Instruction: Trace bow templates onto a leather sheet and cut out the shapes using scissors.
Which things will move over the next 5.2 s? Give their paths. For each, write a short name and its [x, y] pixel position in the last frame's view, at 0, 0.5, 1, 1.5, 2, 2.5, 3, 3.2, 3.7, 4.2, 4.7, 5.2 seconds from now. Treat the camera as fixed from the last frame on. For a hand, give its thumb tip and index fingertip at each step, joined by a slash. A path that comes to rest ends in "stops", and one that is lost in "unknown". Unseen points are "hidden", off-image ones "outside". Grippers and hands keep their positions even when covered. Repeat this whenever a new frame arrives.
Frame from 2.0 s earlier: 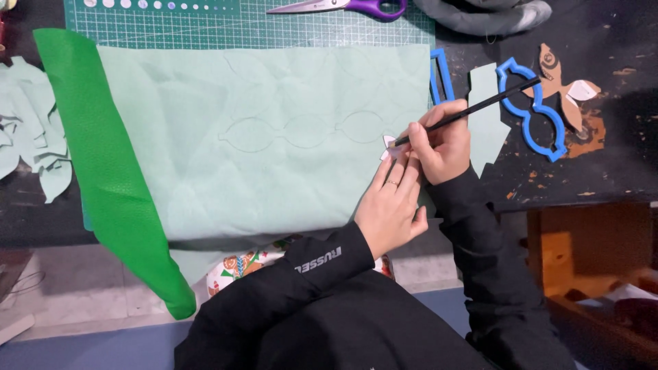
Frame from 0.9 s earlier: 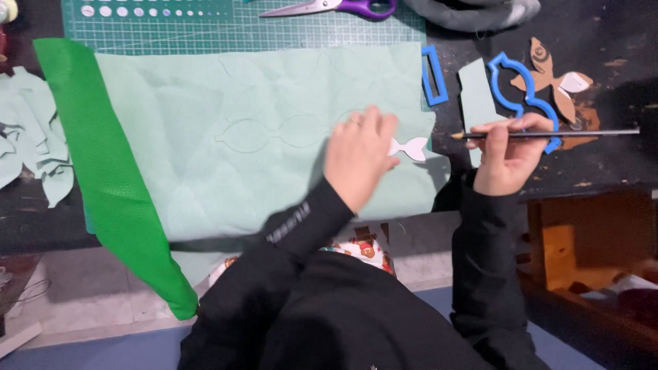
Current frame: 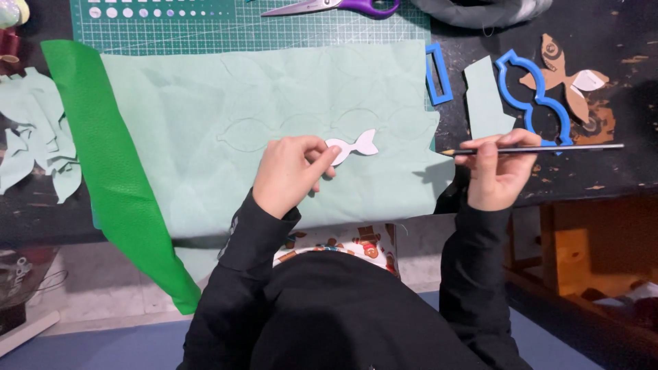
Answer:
black pencil: [533, 149] [428, 185] [406, 189] [406, 180] [407, 178] [407, 179] [407, 181] [410, 182] [462, 126] [462, 139] [441, 154] [419, 158]
left hand: [337, 149]/[332, 161] [338, 153]/[332, 170] [336, 154]/[327, 168] [340, 150]/[322, 168] [339, 164]/[320, 155] [334, 174]/[337, 153] [378, 198]/[359, 156] [379, 201]/[364, 159] stops
right hand: [487, 140]/[504, 141] [408, 157]/[400, 145] [375, 177]/[376, 162] [372, 171]/[395, 149] [374, 170]/[393, 148] [374, 171]/[394, 145] [376, 170]/[387, 154] [377, 173]/[388, 155] [421, 135]/[433, 124] [408, 137]/[429, 133] [393, 144]/[410, 143] [371, 153]/[384, 153]

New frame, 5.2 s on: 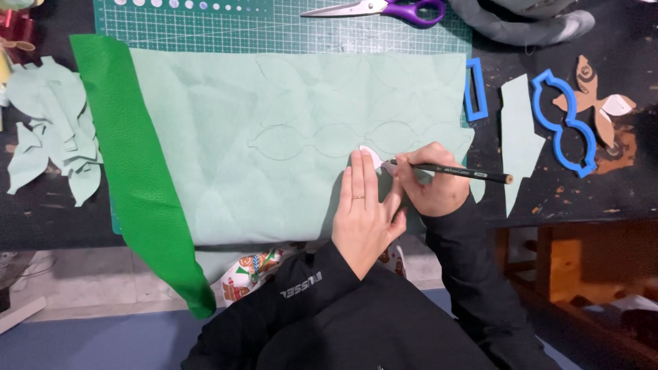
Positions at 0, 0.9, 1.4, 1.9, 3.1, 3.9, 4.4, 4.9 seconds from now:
black pencil: [448, 170] [430, 138] [485, 128] [495, 169] [480, 181] [479, 185] [481, 183] [487, 178]
white bow template: [381, 164] [380, 162] [383, 165] [384, 164] [386, 161] [387, 161] [401, 167] [388, 164]
left hand: [400, 210]/[392, 168] [400, 210]/[392, 166] [401, 208]/[394, 165] [390, 185]/[395, 169] [385, 212]/[397, 171] [375, 211]/[398, 173] [380, 187]/[399, 174] [367, 166]/[396, 174]
right hand: [398, 160]/[412, 162] [377, 140]/[394, 134] [417, 128]/[428, 122] [442, 155]/[462, 156] [427, 163]/[447, 166] [424, 166]/[444, 171] [431, 169]/[453, 173] [434, 169]/[456, 174]

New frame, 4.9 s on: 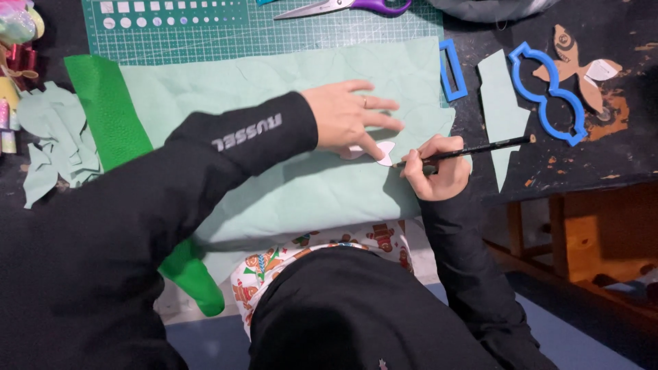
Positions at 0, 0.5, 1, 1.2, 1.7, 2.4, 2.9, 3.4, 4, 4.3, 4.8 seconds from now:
black pencil: [463, 152] [446, 160] [431, 177] [430, 173] [413, 176] [481, 152] [438, 109] [400, 98] [389, 107] [400, 98] [405, 107]
white bow template: [368, 151] [372, 153] [369, 156] [365, 155] [364, 153] [376, 155] [359, 155] [353, 151] stops
left hand: [349, 156]/[377, 161] [341, 163]/[376, 164] [342, 170]/[376, 165] [344, 171]/[374, 165] [342, 171]/[368, 162] [351, 165]/[373, 165] [368, 205]/[361, 170] [375, 206]/[360, 173] [379, 207]/[364, 174] stops
right hand: [412, 150]/[431, 152] [395, 156]/[412, 156] [377, 162]/[394, 167] [375, 163]/[391, 169] [358, 168]/[374, 173] [419, 140]/[438, 141] [392, 122]/[407, 111] [355, 125]/[369, 115] [347, 137]/[359, 127] [354, 128]/[368, 117] [357, 127]/[372, 120]

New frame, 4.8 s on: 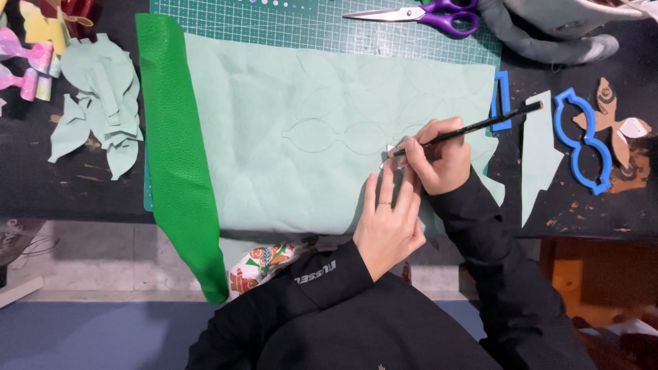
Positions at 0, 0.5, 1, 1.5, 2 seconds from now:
black pencil: [466, 129] [465, 130] [571, 197] [566, 255] [458, 230]
white bow template: [401, 159] [400, 157] [412, 165] [420, 188] [414, 203]
left hand: [415, 220]/[407, 187] [417, 219]/[408, 186] [399, 174]/[383, 151] [390, 183]/[379, 180] [360, 240]/[354, 239]
right hand: [410, 140]/[429, 136] [408, 133]/[428, 130] [521, 176]/[540, 179] [513, 221]/[534, 222] [425, 220]/[435, 196]

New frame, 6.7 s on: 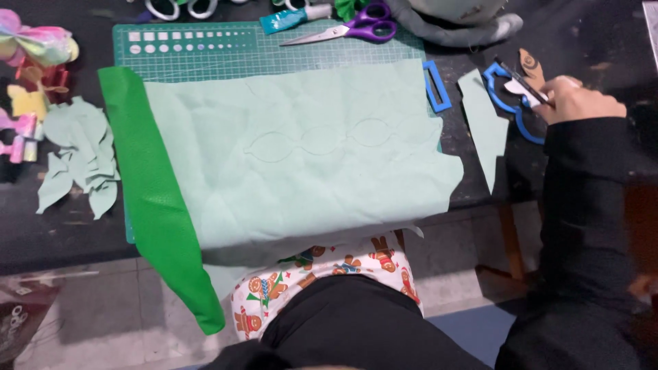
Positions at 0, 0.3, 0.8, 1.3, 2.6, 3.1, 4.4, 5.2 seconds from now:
black pencil: [524, 84] hidden hidden hidden [513, 117] [513, 117] hidden hidden
white bow template: [524, 91] hidden hidden hidden [522, 107] [522, 107] hidden hidden
green leather sheet with mint backing: [288, 156] [288, 156] [288, 156] [290, 162] hidden [258, 165] [270, 197] [269, 198]
purple-handled scissors: [340, 31] [340, 31] [343, 39] [390, 54] [451, 135] [455, 294] [426, 260] [422, 255]
left hand: outside/[338, 367] [238, 348]/[221, 309] [189, 278]/[126, 265] [202, 260]/[132, 266] unknown
right hand: [536, 106]/[552, 96] [471, 79]/[479, 76] [371, 35]/[349, 21] [394, 94]/[401, 64] [435, 170]/[446, 158] [464, 325]/[460, 298] [446, 294]/[456, 272] [441, 288]/[449, 270]

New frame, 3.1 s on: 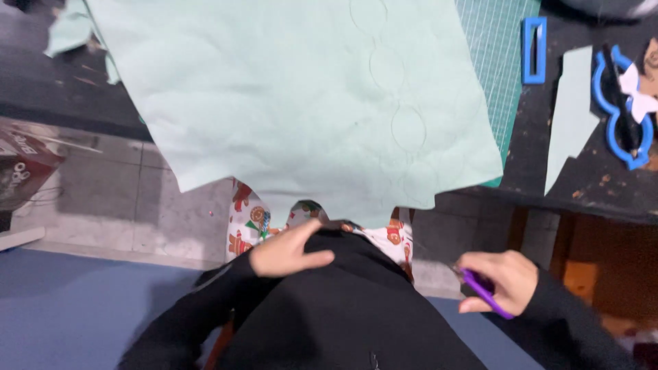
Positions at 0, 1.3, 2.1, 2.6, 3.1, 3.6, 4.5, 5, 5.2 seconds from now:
green leather sheet with mint backing: [298, 67] [301, 110] [299, 111] [299, 114] [303, 116] stops
purple-handled scissors: [458, 271] [446, 230] [444, 223] [444, 223] [450, 226] [439, 231] [437, 236] [431, 245] [431, 243]
left hand: [332, 259]/[340, 231] [372, 232]/[378, 222] [372, 240]/[372, 235] [371, 238]/[371, 234] [373, 241]/[371, 240] [373, 244]/[372, 242] [374, 246]/[373, 241] [374, 250]/[375, 245] [374, 249]/[373, 247]
right hand: [461, 303]/[464, 276] [463, 269]/[476, 251] [461, 262]/[470, 247] [468, 268]/[478, 243] [472, 270]/[482, 239] [451, 272]/[456, 236] [446, 272]/[445, 234] [445, 289]/[448, 270] [442, 289]/[450, 267]

